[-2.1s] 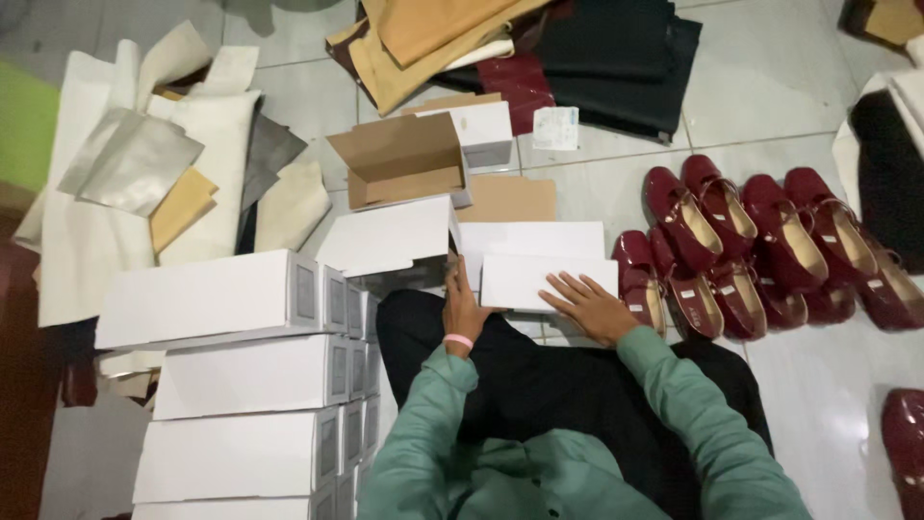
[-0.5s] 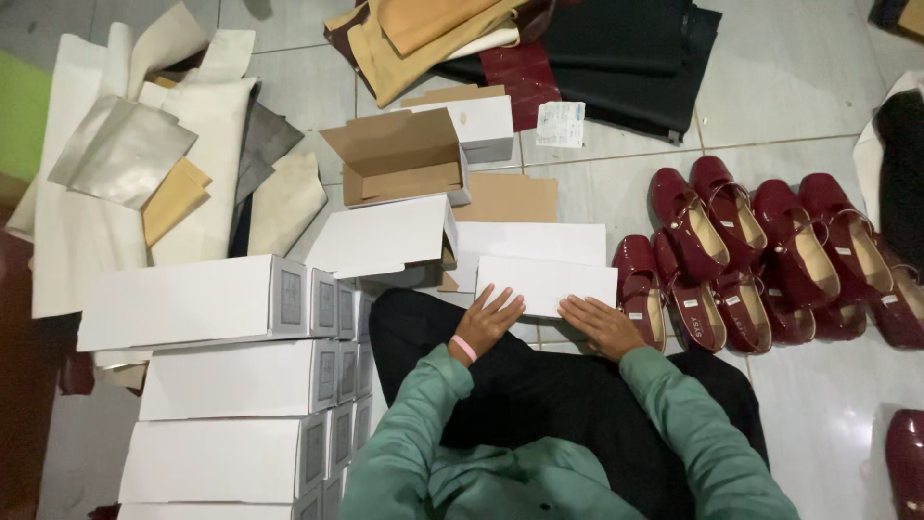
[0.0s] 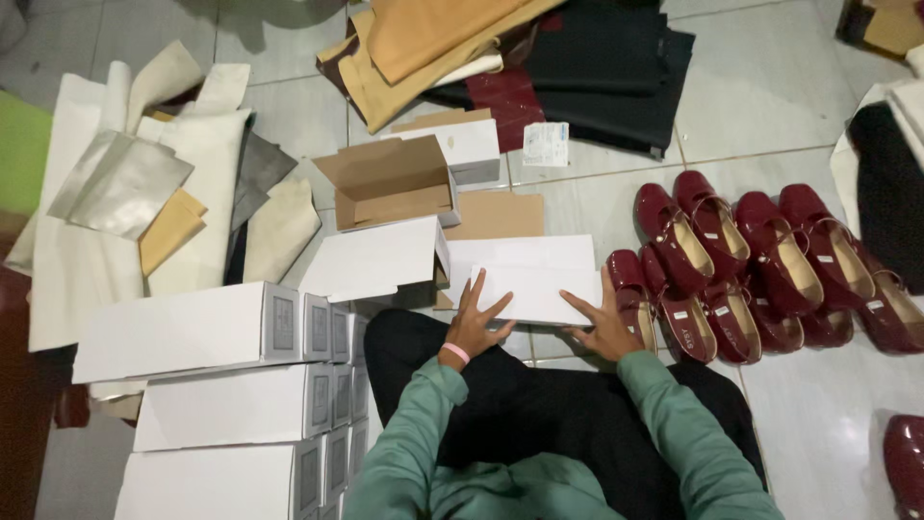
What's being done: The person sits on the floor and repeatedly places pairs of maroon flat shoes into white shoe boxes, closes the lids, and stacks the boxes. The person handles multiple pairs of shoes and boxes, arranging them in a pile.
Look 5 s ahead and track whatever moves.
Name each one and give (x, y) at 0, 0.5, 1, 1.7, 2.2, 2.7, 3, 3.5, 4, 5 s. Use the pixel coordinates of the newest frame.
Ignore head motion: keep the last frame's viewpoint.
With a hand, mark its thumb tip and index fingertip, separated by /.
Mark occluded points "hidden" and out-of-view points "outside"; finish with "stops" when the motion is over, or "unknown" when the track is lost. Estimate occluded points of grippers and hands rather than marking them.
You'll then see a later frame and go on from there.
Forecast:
white shoe box: (537, 296) (534, 268) (538, 267) (537, 269) (539, 273) (533, 272) (535, 263) (528, 264) (529, 263) (514, 281)
left hand: (512, 323)/(514, 294) (507, 300)/(515, 286) (508, 303)/(515, 297) (514, 304)/(514, 293) (509, 302)/(519, 291) (504, 302)/(517, 291) (478, 292)/(472, 275) (474, 287)/(472, 272) (495, 288)/(518, 267) (499, 353)/(481, 334)
right hand: (565, 335)/(558, 295) (571, 303)/(558, 276) (579, 297)/(553, 280) (584, 301)/(567, 282) (590, 309)/(580, 290) (570, 306)/(544, 287) (570, 302)/(544, 285) (570, 303)/(568, 268) (568, 302)/(575, 258) (531, 310)/(523, 250)

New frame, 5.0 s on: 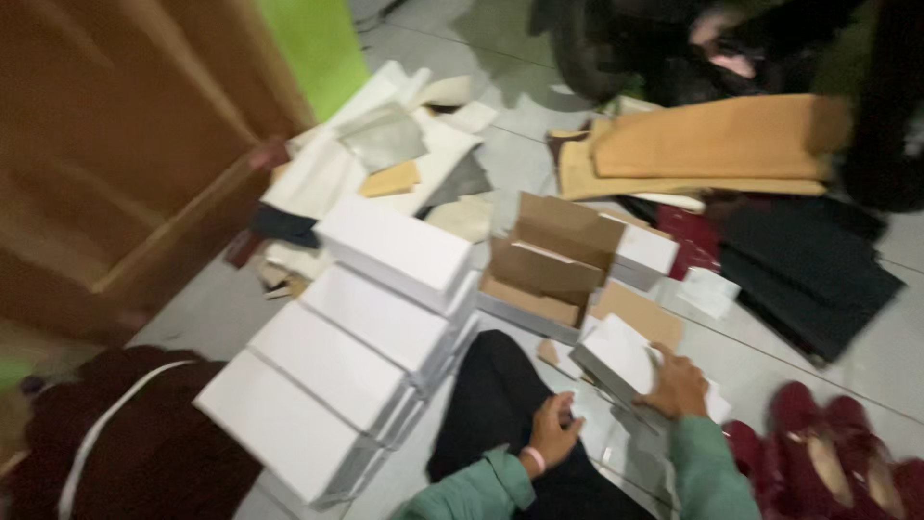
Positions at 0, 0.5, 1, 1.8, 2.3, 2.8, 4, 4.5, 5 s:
white shoe box: (635, 364) (467, 400) (344, 331) (368, 329) stops
open white shoe box with brown interior: (642, 254) (642, 254) (642, 254) (642, 254) (623, 226) (746, 247) (629, 439) (632, 451) (636, 464)
left hand: (584, 423)/(575, 396) (449, 415)/(413, 373) (338, 345)/(320, 342) (562, 385)/(555, 365) (576, 380)/(565, 369) (574, 384)/(565, 383) (606, 354)/(591, 361) unknown
right hand: (634, 402)/(652, 345) (583, 427)/(600, 371) (607, 454)/(612, 436) (644, 295)/(665, 275) (645, 227)/(662, 234) (787, 232)/(776, 235) outside outside outside

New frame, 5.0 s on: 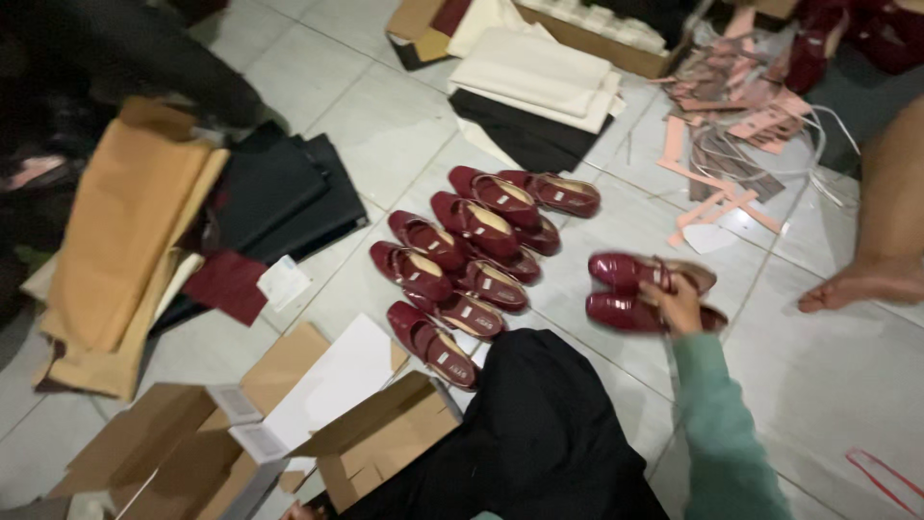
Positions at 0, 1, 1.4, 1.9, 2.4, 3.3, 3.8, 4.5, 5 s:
open white shoe box with brown interior: (383, 438) outside stops
maroon flat shoe: (647, 313) (513, 412) outside (456, 487) (449, 469) (441, 506) (436, 499) (432, 503) (382, 421)
maroon flat shoe: (650, 273) (319, 501) (358, 513) (416, 470) (403, 468) (396, 500) (391, 495) (390, 502) (337, 429)
left hand: (296, 488)/(292, 491) outside/(326, 500) outside/(357, 492) (410, 484)/(406, 458) outside/(401, 475) outside outside outside/(358, 515) (356, 470)/(311, 424)
right hand: (641, 284)/(650, 281) outside/(526, 501) outside/(472, 507) (495, 454)/(474, 446) (478, 434)/(463, 423) (486, 492)/(440, 440) (479, 471)/(424, 408) (481, 462)/(426, 421) (429, 403)/(377, 358)

